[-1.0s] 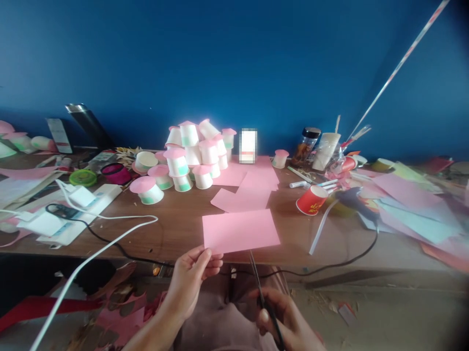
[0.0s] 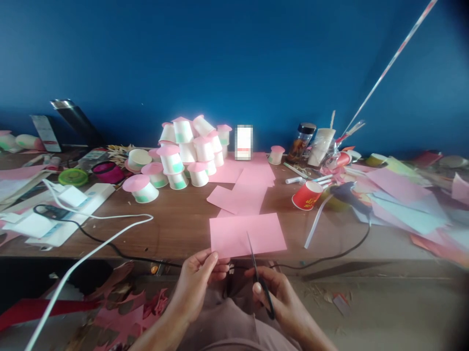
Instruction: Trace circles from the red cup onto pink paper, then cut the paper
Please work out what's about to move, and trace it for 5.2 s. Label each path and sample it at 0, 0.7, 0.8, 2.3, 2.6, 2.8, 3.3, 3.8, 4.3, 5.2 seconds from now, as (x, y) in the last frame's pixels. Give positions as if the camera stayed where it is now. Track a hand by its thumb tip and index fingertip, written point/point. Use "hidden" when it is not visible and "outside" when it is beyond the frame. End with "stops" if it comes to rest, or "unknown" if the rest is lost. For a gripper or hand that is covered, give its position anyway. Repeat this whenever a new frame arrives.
black-handled scissors: (259, 280) (258, 277) (258, 276) (260, 270) (259, 267) (259, 267) (258, 268) (258, 270) (258, 268) (272, 274)
pink paper rectangle: (247, 235) (247, 234) (246, 234) (247, 242) (246, 241) (245, 241) (240, 241) (236, 242) (235, 248) (231, 243)
small pink paper square: hidden hidden hidden hidden hidden hidden (265, 240) (264, 240) (268, 243) (278, 223)
left hand: (220, 251)/(221, 254) (222, 251)/(222, 254) (222, 251)/(221, 254) (227, 256)/(228, 260) (228, 257)/(228, 260) (228, 256)/(228, 259) (229, 256)/(227, 259) (226, 256)/(226, 260) (229, 262)/(227, 266) (222, 254)/(223, 257)
right hand: (253, 282)/(246, 279) (252, 280)/(246, 279) (251, 280)/(246, 279) (252, 272)/(245, 271) (251, 269)/(246, 271) (251, 268)/(246, 272) (251, 270)/(246, 275) (250, 271)/(245, 276) (249, 272)/(246, 280) (267, 274)/(257, 270)

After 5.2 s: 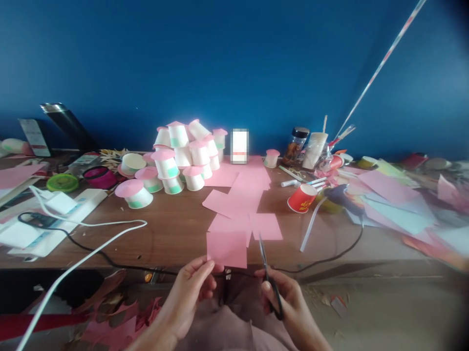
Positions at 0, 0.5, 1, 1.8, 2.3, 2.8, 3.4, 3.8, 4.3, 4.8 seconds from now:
black-handled scissors: (268, 279) (297, 286) (299, 288) (296, 286) (289, 288) (286, 286) (282, 287) (282, 287) (278, 293) (269, 304)
pink paper rectangle: (226, 249) (272, 222) (281, 225) (253, 206) (229, 199) stops
small pink paper square: (266, 226) (266, 226) (270, 227) (256, 197) hidden hidden hidden hidden hidden hidden
long pink paper sheet: (243, 202) (243, 202) (243, 202) (243, 202) (245, 206) (248, 225) (233, 227) (224, 236) (232, 241) (225, 236)
left hand: (218, 260)/(219, 262) (255, 223)/(251, 231) (269, 216)/(265, 209) (250, 200)/(247, 196) (235, 238)/(239, 233) (232, 266)/(239, 265) (180, 245)/(183, 240) (188, 247)/(182, 240) (189, 243)/(177, 260) (183, 240)/(175, 254)
right hand: (263, 279)/(254, 276) (292, 287)/(281, 278) (293, 288)/(283, 281) (291, 286)/(280, 279) (285, 288)/(275, 283) (283, 291)/(273, 284) (277, 291)/(267, 285) (277, 292)/(268, 287) (274, 299)/(264, 293) (267, 309)/(256, 302)

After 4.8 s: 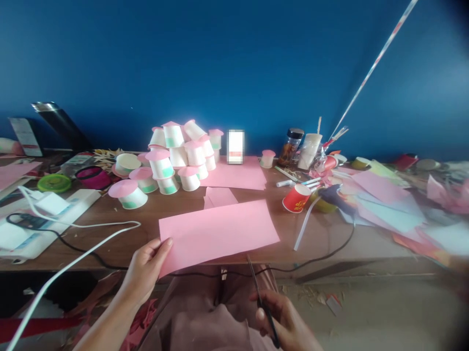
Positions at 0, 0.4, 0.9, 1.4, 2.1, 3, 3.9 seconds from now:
black-handled scissors: (261, 302) (263, 292) (263, 284) (262, 282) (261, 280) (263, 279) (264, 272)
long pink paper sheet: (218, 236) (218, 235) (221, 238) (222, 241) (223, 241) (223, 241) (227, 244)
left hand: (176, 240)/(168, 255) (176, 239)/(170, 253) (177, 241)/(171, 255) (177, 243)/(170, 258) (179, 243)/(175, 256) (181, 244)/(176, 257) (185, 244)/(186, 250)
right hand: (259, 308)/(249, 301) (259, 296)/(250, 292) (259, 289)/(250, 285) (259, 286)/(250, 283) (258, 284)/(250, 283) (258, 282)/(250, 281) (259, 275)/(255, 286)

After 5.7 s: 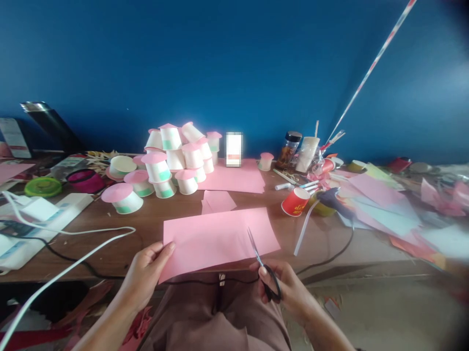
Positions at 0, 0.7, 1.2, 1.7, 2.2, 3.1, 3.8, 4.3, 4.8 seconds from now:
black-handled scissors: (263, 266) (263, 264) (262, 260) (263, 256) stops
long pink paper sheet: (220, 241) (219, 240) (222, 244) (221, 246) (220, 245) (218, 246) (215, 248) (212, 249) (212, 251)
left hand: (179, 243)/(175, 255) (182, 243)/(183, 246) (185, 247)/(186, 251) (185, 249)/(188, 253) (181, 250)/(183, 255) (184, 271)/(187, 257) (182, 269)/(186, 259) (180, 271)/(185, 261) unknown
right hand: (258, 265)/(250, 271) (261, 264)/(253, 273) (258, 260)/(259, 277) (262, 255)/(259, 276) (262, 256)/(260, 275) (258, 256)/(261, 272) (258, 259)/(260, 271) (258, 256)/(258, 267) (258, 258)/(257, 271)

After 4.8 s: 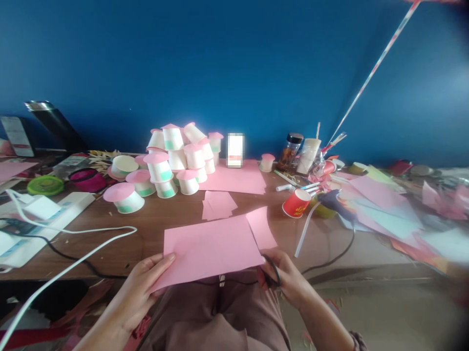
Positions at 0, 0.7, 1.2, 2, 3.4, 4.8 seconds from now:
black-handled scissors: (262, 254) (262, 250) (263, 240) (267, 279) (244, 302) (247, 288)
long pink paper sheet: (213, 252) (213, 256) (217, 240) (212, 225) (217, 233) (226, 239)
small pink paper rectangle: (267, 228) (267, 232) (266, 219) (279, 238) stops
right hand: (259, 259)/(258, 273) (259, 251)/(259, 267) (258, 241)/(257, 246) (265, 285)/(253, 282) (240, 310)/(232, 309) (239, 293)/(235, 294)

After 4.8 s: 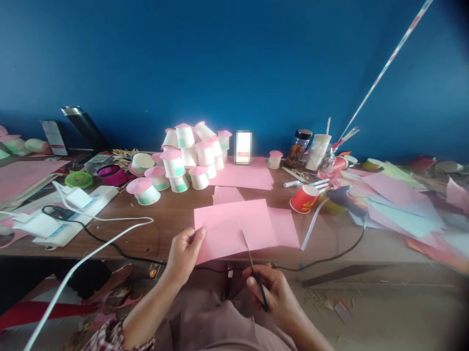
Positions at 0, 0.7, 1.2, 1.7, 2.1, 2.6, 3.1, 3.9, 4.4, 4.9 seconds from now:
black-handled scissors: (254, 273) (254, 273) (264, 287) (260, 276) (266, 285) (261, 272) (262, 267) (261, 265) (266, 263) (260, 240)
long pink paper sheet: (234, 229) (235, 228) (226, 224) (231, 226) (227, 224) (238, 233) (243, 237) (242, 239) (243, 249) (236, 234)
small pink paper rectangle: hidden hidden hidden hidden hidden hidden hidden hidden (273, 238) (268, 221)
left hand: (205, 230)/(202, 243) (207, 229)/(206, 240) (200, 224)/(200, 230) (201, 226)/(200, 236) (199, 225)/(198, 232) (208, 231)/(203, 246) (215, 236)/(207, 252) (216, 236)/(204, 254) (222, 243)/(220, 260) (221, 229)/(221, 244)
right hand: (247, 276)/(243, 278) (251, 275)/(244, 279) (262, 291)/(254, 291) (259, 282)/(249, 284) (268, 294)/(253, 294) (260, 278)/(249, 279) (258, 270)/(251, 276) (258, 267)/(253, 281) (261, 265)/(260, 281) (254, 239)/(257, 255)

